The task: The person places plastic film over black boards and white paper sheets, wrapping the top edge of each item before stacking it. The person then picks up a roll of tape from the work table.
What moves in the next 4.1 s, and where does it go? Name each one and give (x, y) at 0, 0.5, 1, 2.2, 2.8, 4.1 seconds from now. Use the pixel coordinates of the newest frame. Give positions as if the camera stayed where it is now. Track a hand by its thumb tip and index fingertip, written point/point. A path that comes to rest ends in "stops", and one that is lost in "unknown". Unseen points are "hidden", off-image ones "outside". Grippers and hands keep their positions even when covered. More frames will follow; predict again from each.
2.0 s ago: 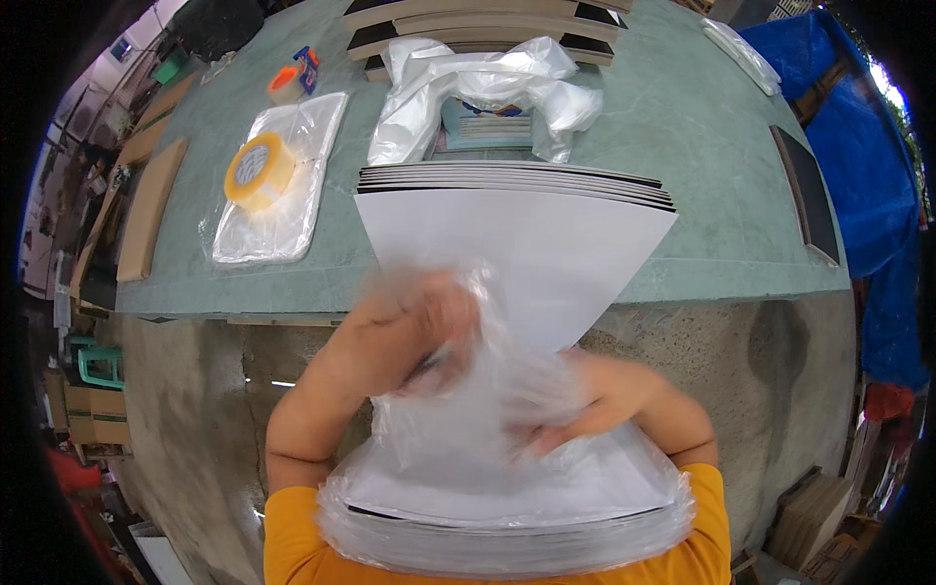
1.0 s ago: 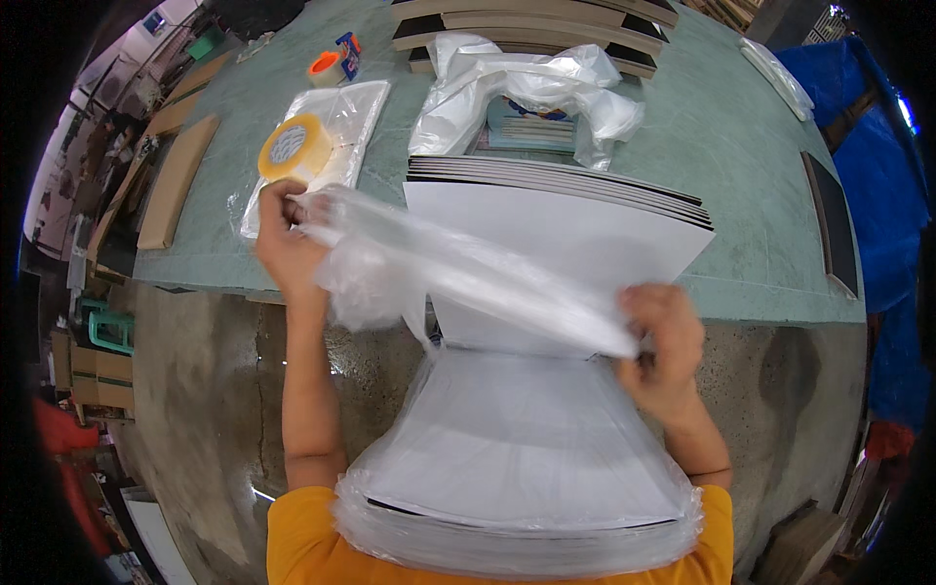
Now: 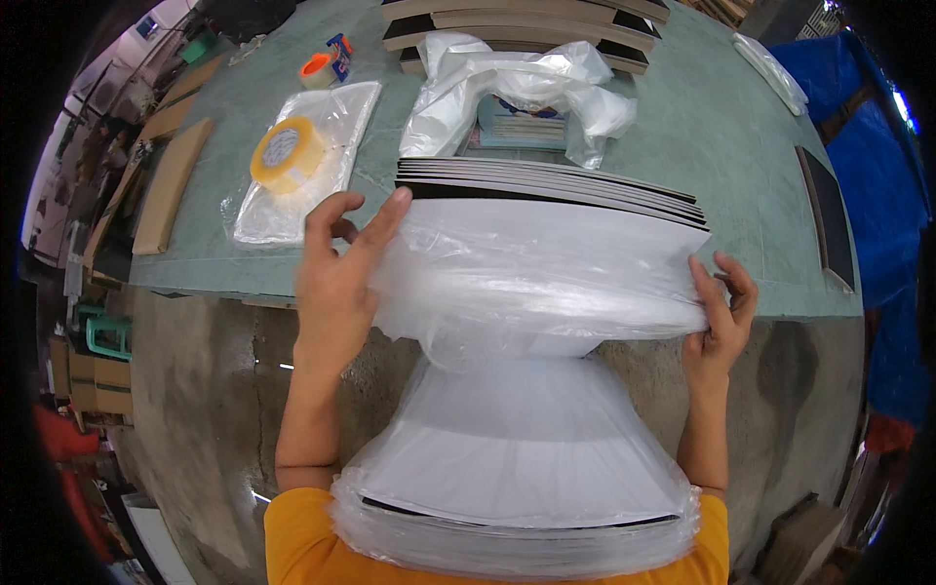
black and white board: (534, 271) (526, 358) (517, 453) stops
clear plastic bag: (534, 295) (529, 360) (517, 461) stops
clear plastic bag: hidden hidden (366, 368) (509, 353) (532, 344) (531, 344)
left hand: (366, 261)/(402, 202) (390, 342)/(407, 328) (386, 343)/(386, 339) (527, 326)/(527, 302) (534, 299)/(517, 290) (515, 343)/(499, 332)
right hand: (702, 310)/(698, 260) (636, 359)/(631, 349) (636, 363)/(622, 362) (533, 354)/(540, 306) (572, 323)/(573, 314) (566, 317)/(563, 314)

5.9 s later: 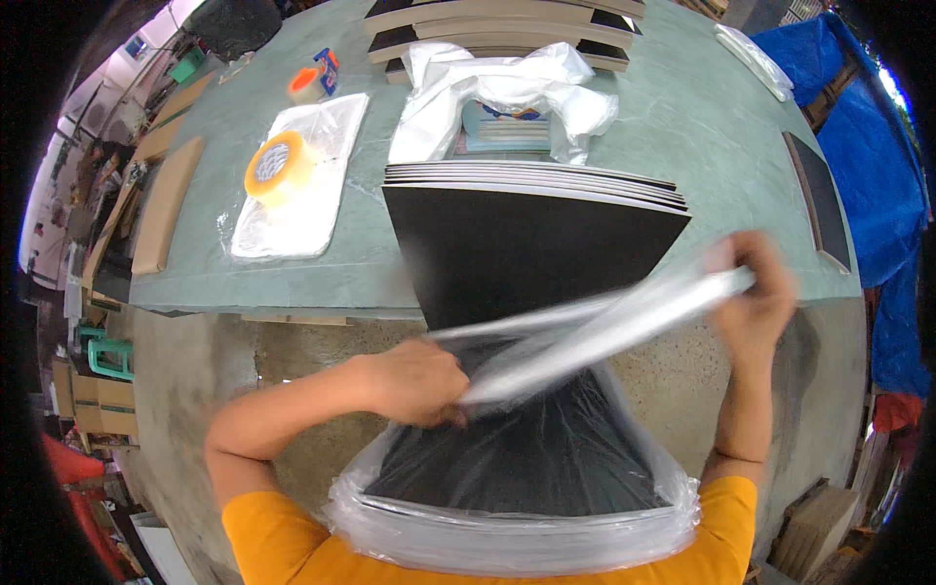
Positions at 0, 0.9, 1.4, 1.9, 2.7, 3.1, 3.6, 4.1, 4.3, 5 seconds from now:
black and white board: (526, 256) (521, 366) (520, 408) (517, 450) (519, 436) stops
clear plastic bag: (585, 336) (521, 369) (520, 417) (517, 463) (520, 444) stops
clear plastic bag: hidden hidden hidden hidden hidden (546, 87) (534, 54) (444, 125) (443, 279) (515, 302)
left hand: (448, 405)/(444, 388) (388, 359)/(398, 342) (430, 392)/(432, 384) (445, 348)/(441, 342) (506, 179)/(507, 179) (583, 96)/(570, 86) (534, 25)/(530, 22) (369, 298)/(394, 267) (455, 366)/(480, 345) (476, 281)/(458, 248)
right hand: (700, 289)/(702, 275) (638, 360)/(621, 344) (606, 364)/(601, 360) (603, 354)/(600, 349) (526, 380)/(515, 364) (522, 374)/(513, 362) (521, 371)/(513, 360) (530, 373)/(521, 363) (554, 349)/(516, 312) (578, 321)/(583, 324)

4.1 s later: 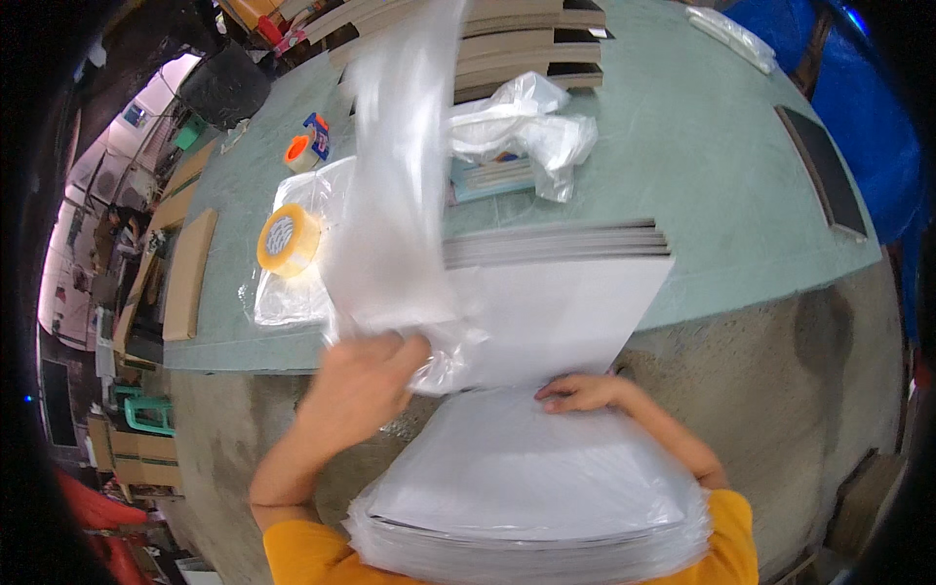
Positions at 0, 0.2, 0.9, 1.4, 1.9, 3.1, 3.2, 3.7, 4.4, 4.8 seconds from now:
black and white board: (526, 319) (526, 319) (526, 319) (526, 319) (526, 319) (526, 319) (526, 319) (526, 319) (526, 319) (505, 363)
clear plastic bag: (395, 212) (428, 347) (492, 365) (552, 369) (553, 388) (555, 343) (519, 332) (506, 403) (463, 315) (501, 359)
clear plastic bag: hidden hidden hidden hidden hidden hidden hidden hidden (370, 382) (357, 401)
left hand: (360, 380)/(374, 353) (451, 424)/(471, 403) (447, 355)/(424, 330) (349, 401)/(350, 396) (541, 380)/(538, 370) (548, 423)/(538, 398) (525, 382)/(510, 375) (411, 441)/(436, 424) (313, 297)/(298, 257) (354, 377)/(364, 335)
right hand: (547, 407)/(538, 397) (542, 397)/(507, 363) (562, 367)/(569, 368) (724, 293)/(710, 295) (584, 371)/(573, 378) (602, 367)/(591, 351) (563, 352)/(557, 343) (597, 469)/(572, 449) (643, 329)/(617, 274) (709, 344)/(700, 318)

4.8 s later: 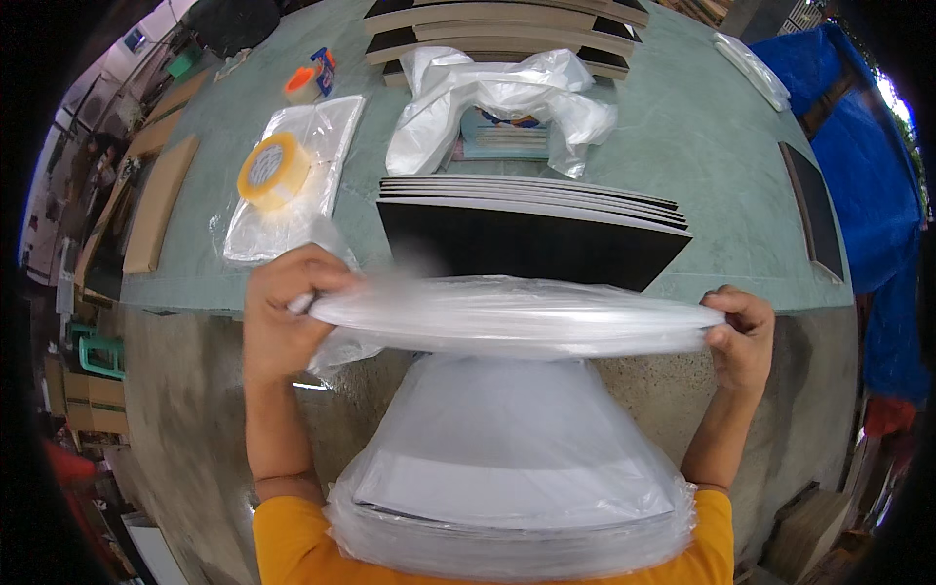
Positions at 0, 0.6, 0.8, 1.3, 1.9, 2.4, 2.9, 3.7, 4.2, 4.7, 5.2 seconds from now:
black and white board: (512, 322) (515, 446) stops
clear plastic bag: (512, 316) (517, 455) stops
clear plastic bag: (339, 348) (360, 403) (402, 377) (496, 363) (489, 361) (543, 363) (458, 348) (508, 379) (445, 307) (534, 329) (543, 386)
clear plastic bag: hidden hidden hidden hidden hidden hidden hidden hidden hidden (362, 303) (386, 321)
left hand: (338, 320)/(360, 273) (415, 361)/(410, 352) (453, 514)/(488, 496) (548, 330)/(548, 249) (477, 317)/(474, 264) (542, 349)/(548, 323) (295, 287)/(299, 281) (520, 348)/(502, 349) (346, 270)/(333, 264) (524, 331)/(520, 325) (444, 435)/(463, 416)
right hand: (709, 333)/(702, 307) (621, 346)/(617, 349) (612, 477)/(567, 470) (516, 358)/(507, 327) (568, 356)/(563, 345) (591, 307)/(589, 322) (614, 339)/(602, 343) (567, 343)/(556, 348) (588, 360)/(583, 364) (580, 373)/(557, 368) (601, 391)/(602, 372)

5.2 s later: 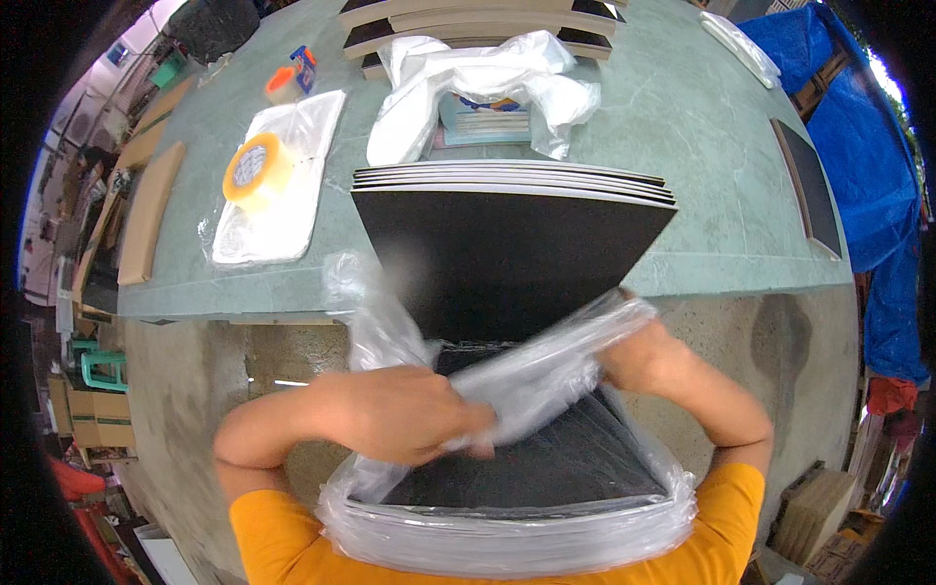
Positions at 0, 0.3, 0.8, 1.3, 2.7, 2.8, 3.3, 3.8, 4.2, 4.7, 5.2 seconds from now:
black and white board: (509, 260) (509, 260) (509, 267) (511, 355) (507, 447) stops
clear plastic bag: (534, 373) (534, 325) (514, 274) (519, 355) (510, 455) stops
clear plastic bag: (369, 314) (333, 318) (346, 345) (368, 399) (506, 329) (517, 320) (552, 333) (565, 348) (523, 329) (541, 358) (528, 352)
left hand: (433, 428)/(451, 407) (413, 393)/(408, 386) (319, 268)/(354, 199) (399, 351)/(406, 354) (498, 299)/(488, 252) (498, 304)/(492, 259) (532, 348)/(518, 291) (558, 344)/(523, 339) (255, 331)/(259, 328) (549, 357)/(532, 354) (522, 351)/(497, 344)
right hand: (595, 376)/(595, 357) (651, 284)/(659, 278) (687, 293)/(679, 235) (588, 342)/(585, 342) (553, 368)/(540, 342) (563, 346)/(550, 324) (621, 284)/(607, 291) (572, 291)/(564, 309) (669, 304)/(659, 304) (553, 319)/(550, 337) (545, 318)/(536, 327)

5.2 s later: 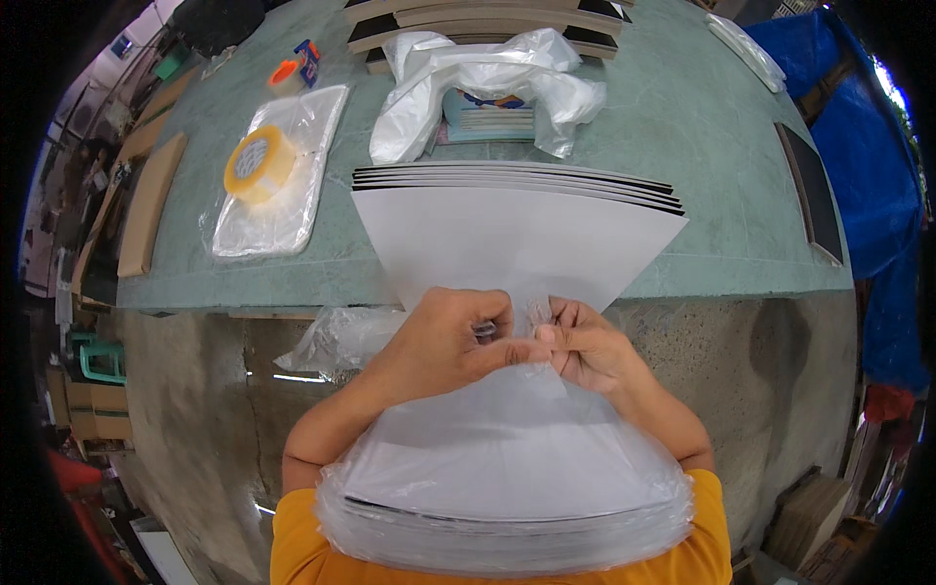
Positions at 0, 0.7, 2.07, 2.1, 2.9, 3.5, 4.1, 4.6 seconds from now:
black and white board: (515, 252) (515, 252) (515, 252) (515, 252) (515, 252) (509, 383) (498, 426) (498, 426)
clear plastic bag: (529, 351) (488, 301) (496, 357) (484, 385) (420, 287) (508, 357) (499, 437) (499, 437)
clear plastic bag: hidden (324, 315) (320, 270) (322, 270) (321, 303) (363, 288) (375, 357) (467, 354)
left hand: (524, 350)/(499, 342) (466, 349)/(485, 302) (395, 315)/(393, 308) (396, 315)/(394, 307) (297, 225)/(286, 203) (342, 341)/(359, 322) (403, 420)/(422, 400) (544, 306)/(560, 270)
right hand: (548, 317)/(538, 325) (673, 295)/(660, 314) (607, 424)/(608, 400) (607, 438)/(608, 419) (633, 312)/(632, 264) (682, 346)/(668, 335) (632, 455)/(571, 443) (500, 346)/(491, 334)

